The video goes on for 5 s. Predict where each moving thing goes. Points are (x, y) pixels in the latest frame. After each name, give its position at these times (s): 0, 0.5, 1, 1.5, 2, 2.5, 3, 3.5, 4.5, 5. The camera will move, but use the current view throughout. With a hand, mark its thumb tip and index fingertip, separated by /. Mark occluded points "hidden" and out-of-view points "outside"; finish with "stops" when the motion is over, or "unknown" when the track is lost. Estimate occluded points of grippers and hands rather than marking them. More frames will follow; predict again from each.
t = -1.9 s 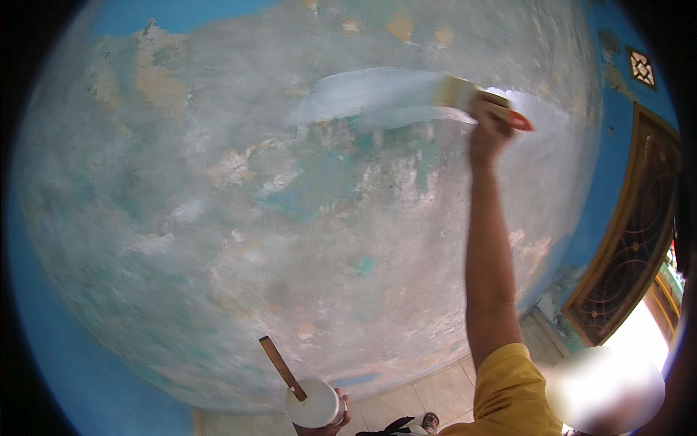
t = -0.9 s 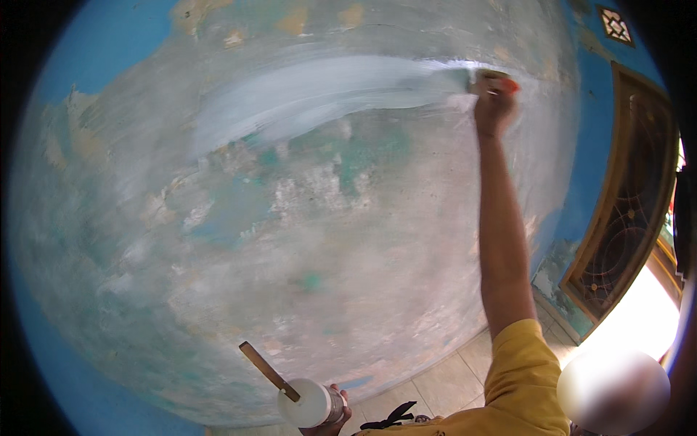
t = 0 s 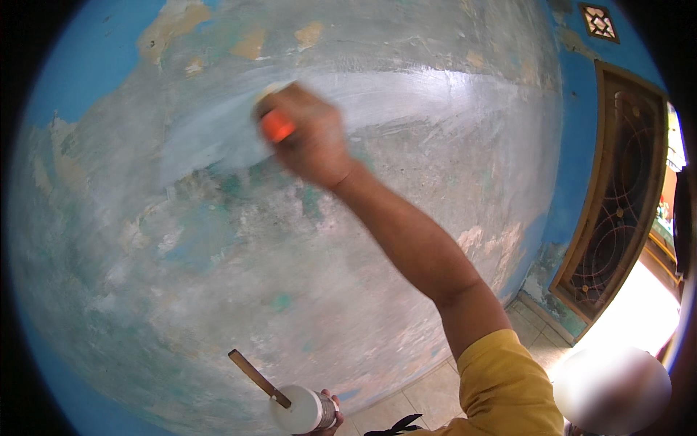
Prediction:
paintbrush with orange-tipped handle: (273, 112) (439, 114) (470, 129) (223, 218) (265, 287) (328, 161) (362, 126) (316, 171) (330, 377) (323, 380)
white paint tub with wooden stirring stick: (301, 410) (318, 406) (315, 407) (290, 410) (294, 407) (306, 410) (310, 411) (309, 409) (333, 394) (333, 392)
left hand: (287, 406)/(313, 393) (307, 402)/(334, 391) (299, 407)/(325, 395) (273, 405)/(299, 396) (280, 400)/(304, 393) (289, 405)/(315, 396) (291, 406)/(316, 396) (292, 402)/(317, 393) (300, 393)/(319, 380) (300, 393)/(324, 380)
right hand: (278, 121)/(267, 115) (422, 118)/(428, 111) (463, 124)/(467, 116) (218, 227)/(209, 220) (265, 296)/(259, 296) (320, 164)/(312, 157) (350, 125)/(350, 120) (318, 178)/(314, 169) (324, 390)/(320, 377) (319, 392)/(317, 380)

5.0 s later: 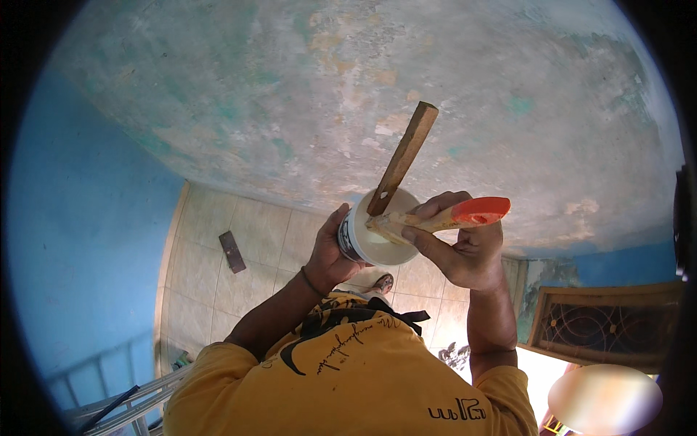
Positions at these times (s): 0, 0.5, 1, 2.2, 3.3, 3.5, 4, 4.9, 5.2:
paintbrush with orange-tipped handle: (433, 221) (428, 222) (455, 217) (488, 194) (581, 123) (638, 185) (515, 45) (544, 15) hidden
white paint tub with wooden stirring stick: (381, 227) (381, 225) (386, 224) (368, 217) (333, 218) (332, 221) (337, 222) stops
left hand: (341, 204)/(377, 202) (340, 201)/(377, 201) (339, 198)/(377, 197) (343, 204)/(378, 202) (321, 208)/(353, 203) (321, 209)/(357, 208) (330, 208)/(362, 205) stops
right hand: (409, 234)/(426, 216) (407, 234)/(420, 218) (434, 228)/(451, 209) (506, 198)/(501, 188) (568, 112)/(579, 107) (636, 179)/(640, 181) (506, 49)/(526, 37) (537, 21)/(554, 7) unknown

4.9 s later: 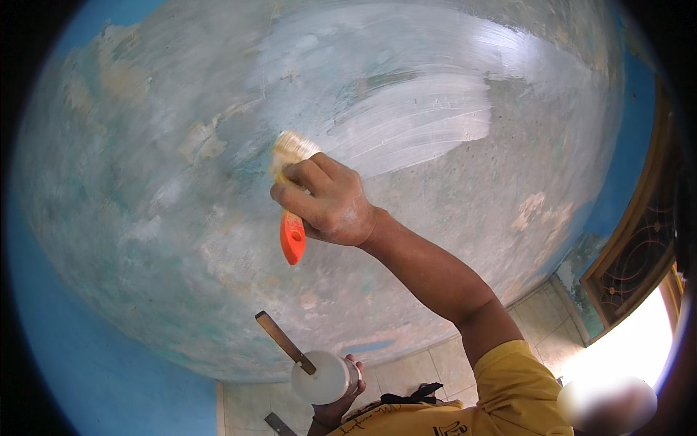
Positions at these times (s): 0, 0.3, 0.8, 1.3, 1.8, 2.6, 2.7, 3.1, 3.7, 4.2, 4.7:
paintbrush with orange-tipped handle: (292, 194) (461, 80) (352, 217) (360, 64) (378, 116) (257, 124) (307, 87) (565, 72) (454, 122) (564, 120) (464, 187)
left hand: (310, 372)/(332, 360) (309, 372)/(331, 361) (312, 373)/(337, 361) (314, 373)/(341, 362) (312, 373)/(339, 360) (314, 373)/(346, 356) (315, 371)/(347, 355) (323, 366)/(350, 350) (328, 369)/(345, 356) (325, 375)/(341, 360) (323, 373)/(337, 359)
right hand: (298, 197)/(286, 186) (446, 84)/(451, 75) (358, 218)/(345, 212) (352, 77)/(343, 66) (376, 133)/(375, 126) (271, 123)/(264, 108) (300, 96)/(303, 83) (560, 65)/(563, 63) (448, 123)/(455, 113) (556, 114)/(558, 115) (451, 191)/(454, 183)

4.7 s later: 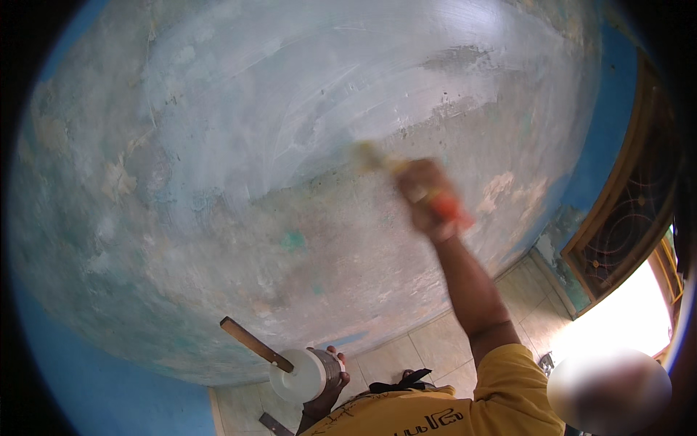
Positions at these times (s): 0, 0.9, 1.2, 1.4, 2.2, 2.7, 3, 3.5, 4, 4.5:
paintbrush with orange-tipped handle: (412, 184) (438, 86) (533, 82) (521, 84) (372, 101) (380, 4) (287, 242) (262, 206) outside (283, 53)
white paint tub with wooden stirring stick: (303, 376) (305, 373) (301, 373) (304, 373) (306, 374) (310, 372) stops
left hand: (298, 365)/(310, 351) (293, 364)/(312, 351) (294, 363)/(309, 350) (297, 364)/(310, 352) (297, 366)/(318, 353) (318, 374)/(325, 353) (310, 368)/(324, 353) (305, 366)/(323, 354) (295, 365)/(324, 354) (296, 363)/(324, 353)
right hand: (399, 189)/(400, 182) (421, 92)/(427, 84) (524, 73)/(529, 73) (502, 81)/(506, 79) (375, 108)/(371, 101) (352, 19)/(348, 17) (291, 233)/(280, 229) (266, 208)/(258, 209) outside (273, 63)/(277, 53)

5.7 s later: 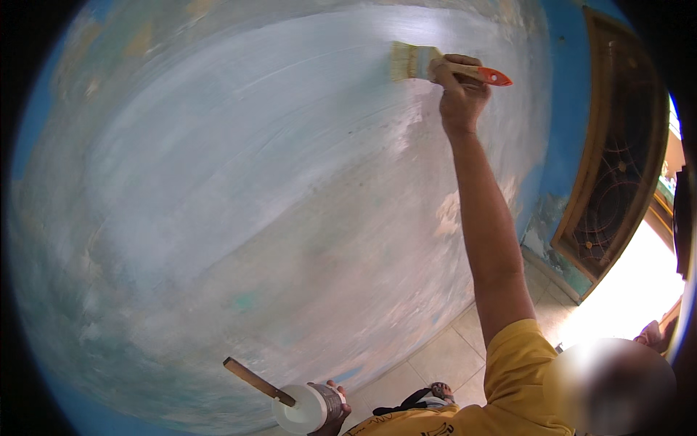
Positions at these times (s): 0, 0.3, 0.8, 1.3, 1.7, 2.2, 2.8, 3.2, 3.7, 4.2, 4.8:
paintbrush with orange-tipped handle: (446, 68) (485, 77) (351, 44) (228, 79) (409, 40) (106, 261) (370, 19) (497, 37) (355, 205) (414, 86) (311, 168)
white paint tub with wooden stirring stick: (305, 409) (315, 407) (325, 412) (321, 411) (316, 405) (323, 406) (320, 405) (368, 397) (361, 392) (357, 393) (354, 397)
left hand: (295, 397)/(322, 382) (309, 396)/(334, 378) (315, 406)/(337, 384) (307, 406)/(332, 384) (311, 403)/(331, 383) (316, 398)/(331, 381) (323, 396)/(331, 378) (411, 378)/(386, 359) (390, 375)/(374, 360) (396, 379)/(373, 360) (397, 381)/(364, 366)
right hand: (438, 66)/(444, 58) (482, 72)/(485, 67) (341, 55)/(343, 39) (216, 96)/(215, 88) (398, 38)/(402, 37) (120, 250)/(106, 245) (349, 21)/(355, 17) (491, 33)/(496, 32) (362, 201)/(355, 198) (406, 89)/(406, 83) (327, 160)/(320, 152)

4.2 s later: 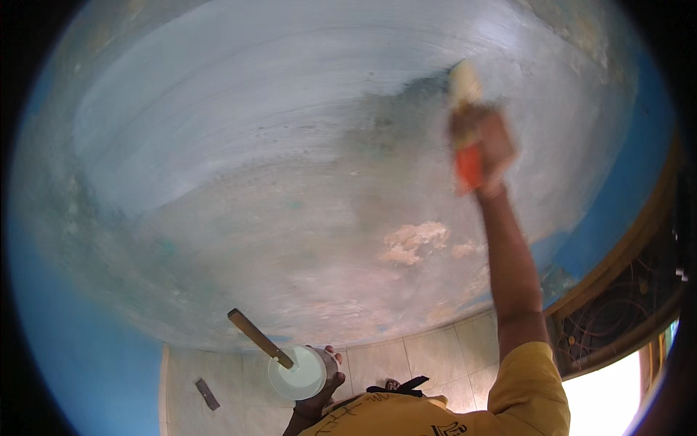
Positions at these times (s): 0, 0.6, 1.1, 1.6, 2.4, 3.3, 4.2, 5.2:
paintbrush with orange-tipped handle: (466, 126) (325, 176) (299, 173) (287, 170) (294, 153) (280, 241) (372, 57) (459, 13)
left hand: (335, 377)/(327, 351) (337, 377)/(319, 351) (325, 375)/(315, 348) (308, 369)/(312, 350) (321, 370)/(315, 350) (319, 367)/(313, 350) (332, 372)/(318, 350) (332, 375)/(321, 348)
right hand: (456, 125)/(458, 121) (344, 172)/(338, 163) (307, 175)/(307, 160) (297, 182)/(285, 177) (277, 160)/(286, 142) (284, 240)/(279, 237) (372, 80)/(354, 65) (412, 64)/(416, 43)

